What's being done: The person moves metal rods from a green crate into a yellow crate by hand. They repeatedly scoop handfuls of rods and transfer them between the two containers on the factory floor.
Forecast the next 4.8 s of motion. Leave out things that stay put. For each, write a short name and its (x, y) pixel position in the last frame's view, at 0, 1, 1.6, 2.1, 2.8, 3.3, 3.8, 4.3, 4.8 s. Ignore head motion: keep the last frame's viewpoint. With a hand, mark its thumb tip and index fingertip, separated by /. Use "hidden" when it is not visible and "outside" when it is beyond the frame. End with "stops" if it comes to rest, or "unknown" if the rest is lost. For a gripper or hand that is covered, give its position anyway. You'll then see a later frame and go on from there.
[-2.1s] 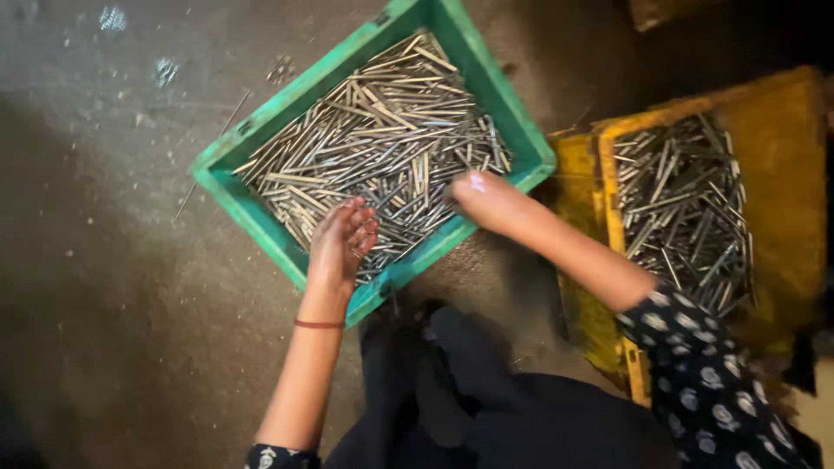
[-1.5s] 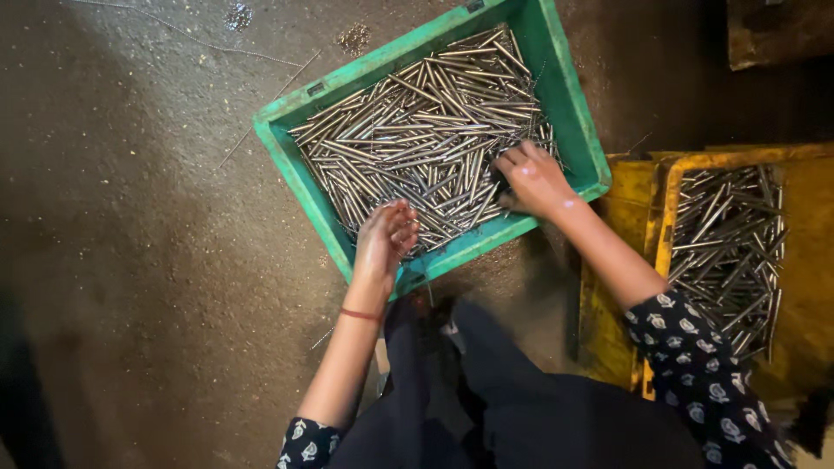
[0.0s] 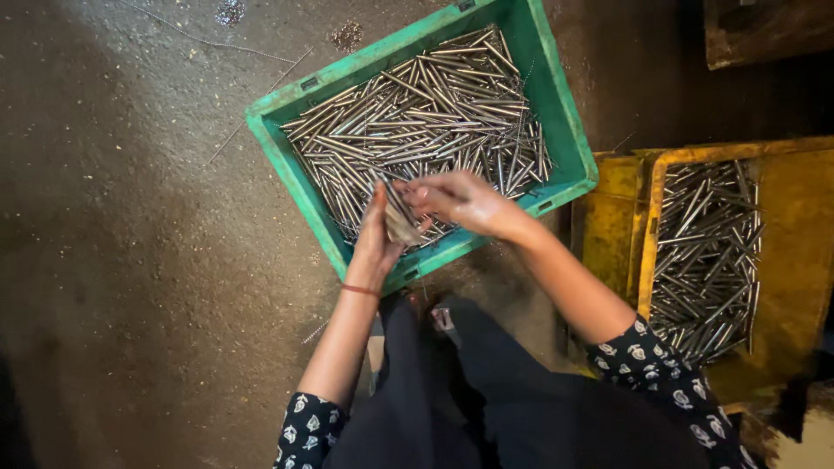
bundle of metal rods: (397, 212) (370, 242) (365, 244) (366, 246) (350, 260) (369, 260) (372, 242) (360, 249) (339, 257)
left hand: (382, 175)/(400, 184) (356, 183)/(359, 213) (350, 184)/(354, 212) (356, 185)/(359, 215) (341, 214)/(344, 237) (357, 209)/(367, 230) (355, 203)/(371, 216) (370, 214)/(366, 228) (340, 219)/(344, 232)
right hand: (419, 188)/(406, 183) (392, 219)/(400, 201) (390, 217)/(397, 209) (437, 213)/(443, 218) (394, 86)/(392, 92) (445, 223)/(453, 226) (395, 192)/(390, 181) (410, 169)/(406, 155) (409, 186)/(402, 183)

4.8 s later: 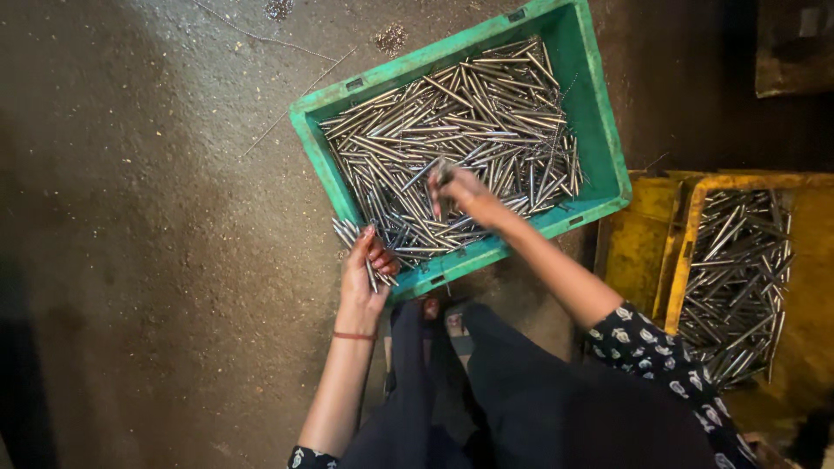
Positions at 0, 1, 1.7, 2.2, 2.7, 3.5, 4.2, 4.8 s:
bundle of metal rods: (365, 253) (375, 260) (389, 264) (407, 270) (400, 265) (393, 239) (393, 248) (395, 256)
left hand: (369, 215)/(371, 228) (374, 218)/(375, 232) (393, 226)/(389, 235) (418, 228)/(411, 242) (409, 227)/(402, 240) (396, 215)/(411, 216) (394, 217)/(403, 211) (392, 223)/(401, 221)
right hand: (436, 186)/(429, 183) (456, 224)/(452, 211) (444, 187)/(444, 200) (483, 168)/(474, 176) (473, 222)/(478, 229) (418, 285)/(405, 229) (437, 112)/(431, 99) (463, 131)/(453, 114)

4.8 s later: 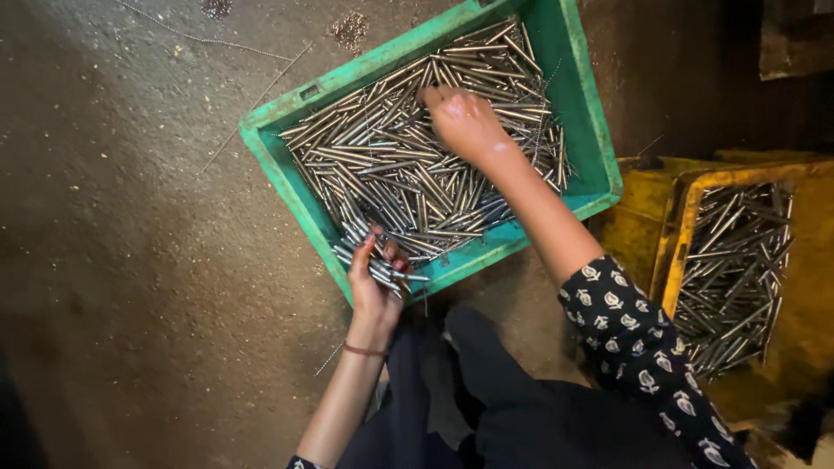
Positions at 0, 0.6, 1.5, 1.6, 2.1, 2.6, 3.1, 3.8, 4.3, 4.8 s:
bundle of metal rods: (375, 262) (349, 272) (363, 278) (362, 279) (368, 284) (417, 262) hidden hidden hidden hidden
small handful of metal rods: hidden hidden (506, 193) (507, 187) (480, 186) (546, 204) hidden hidden hidden hidden
left hand: (369, 227)/(378, 223) (324, 247)/(343, 236) (333, 245)/(355, 241) (332, 244)/(354, 241) (343, 243)/(365, 244) (446, 230)/(451, 237) (714, 311)/(717, 277) (385, 218)/(400, 212) (397, 217)/(414, 211) (369, 200)/(401, 199)
right hand: (441, 117)/(429, 98) (442, 113)/(454, 110) (511, 157)/(502, 166) (514, 155)/(506, 159) (477, 203)/(477, 191) (564, 218)/(556, 218) (809, 292)/outside (518, 102)/(506, 87) (507, 122)/(506, 118) (433, 209)/(425, 185)

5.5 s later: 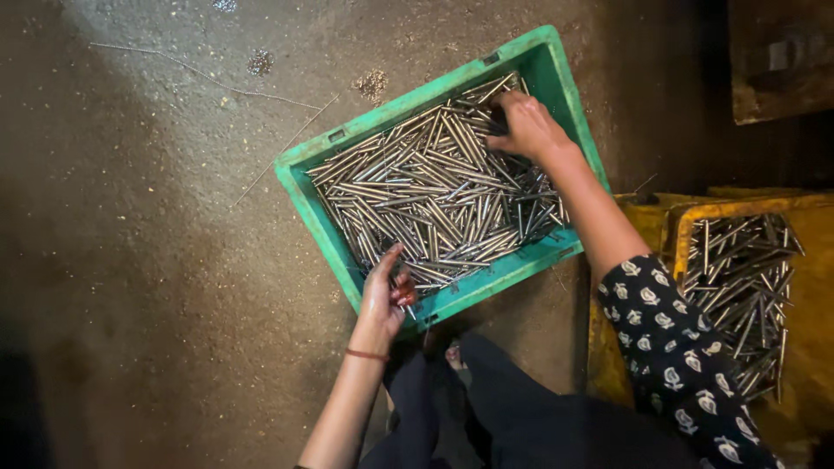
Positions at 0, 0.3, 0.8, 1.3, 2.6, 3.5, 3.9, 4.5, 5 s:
bundle of metal rods: (399, 292) (404, 298) (405, 302) (402, 303) (397, 300) (436, 287) (469, 316) (460, 318) (386, 308)
left hand: (398, 242)/(406, 234) (398, 245)/(414, 252) (402, 255)/(411, 252) (397, 257)/(409, 256) (382, 258)/(395, 248) (459, 269)/(455, 228) (502, 309)/(497, 248) (484, 295)/(496, 266) (381, 269)/(381, 280)
right hand: (481, 139)/(485, 91) (477, 139)/(494, 103) (477, 119)/(495, 101) (594, 55)/(581, 74) (422, 158)/(423, 159) (600, 199)/(525, 176) (588, 214)/(546, 180) (516, 199)/(495, 186) (399, 192)/(395, 178)

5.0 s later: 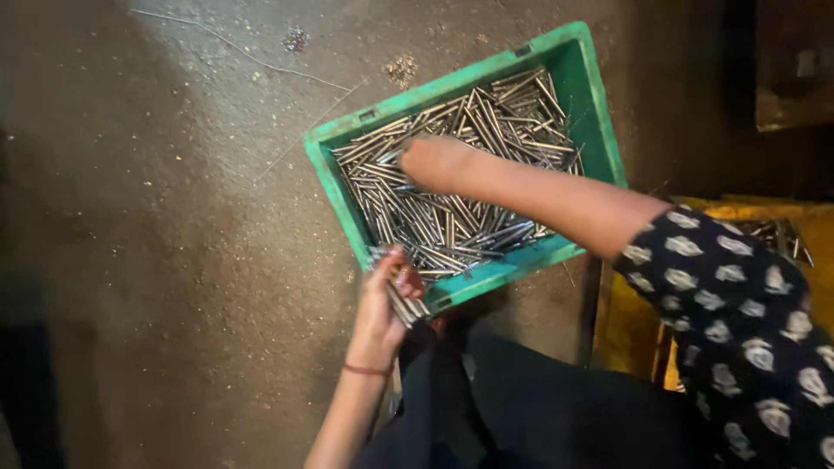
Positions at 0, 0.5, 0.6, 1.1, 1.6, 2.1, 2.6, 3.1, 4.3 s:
bundle of metal rods: (399, 289) (373, 289) (378, 286) (380, 292) (382, 292) (391, 292) (400, 295) (399, 298) (389, 316)
left hand: (397, 250)/(396, 262) (359, 247)/(363, 260) (366, 243)/(369, 261) (363, 246)/(367, 264) (367, 248)/(370, 264) (379, 251)/(382, 266) (388, 250)/(391, 263) (388, 256)/(390, 273) (376, 270)/(380, 286)
right hand: (416, 179)/(414, 165) (409, 180)/(406, 155) (406, 173)/(404, 155) (403, 153)/(409, 150) (453, 154)/(451, 153) (504, 152)/(508, 156) (495, 200)/(497, 196) (440, 171)/(445, 170) (429, 123)/(428, 122)

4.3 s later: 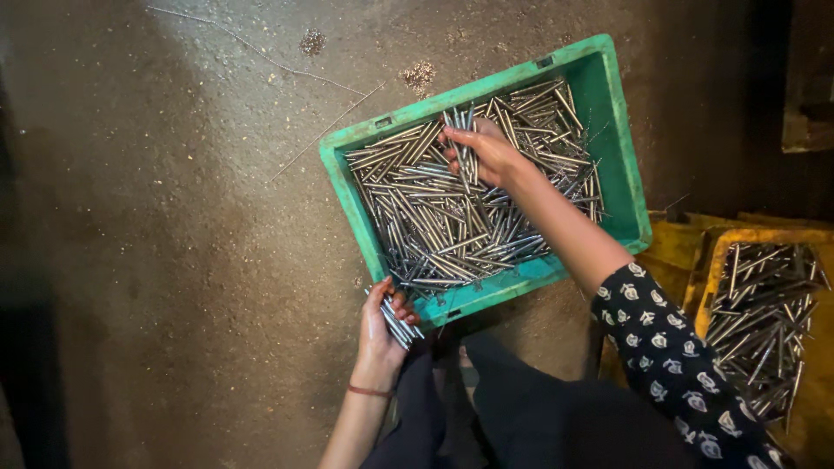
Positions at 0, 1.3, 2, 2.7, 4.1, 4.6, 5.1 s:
bundle of metal rods: (396, 320) (419, 287) (397, 293) (388, 312) (400, 320) (392, 327) (399, 322)
small handful of metal rods: hidden hidden hidden hidden (499, 242) (465, 127) (502, 250)
left hand: (385, 273)/(388, 290) (398, 252)/(413, 238) (389, 265)/(382, 246) (380, 290)/(375, 271) (391, 293)/(390, 275) (382, 298)/(380, 280) (389, 294)/(389, 276)
right hand: (444, 128)/(443, 126) (458, 250)/(450, 228) (420, 266)/(411, 250) (421, 169)/(406, 148) (496, 258)/(481, 257) (450, 132)/(444, 132) (494, 259)/(487, 256)

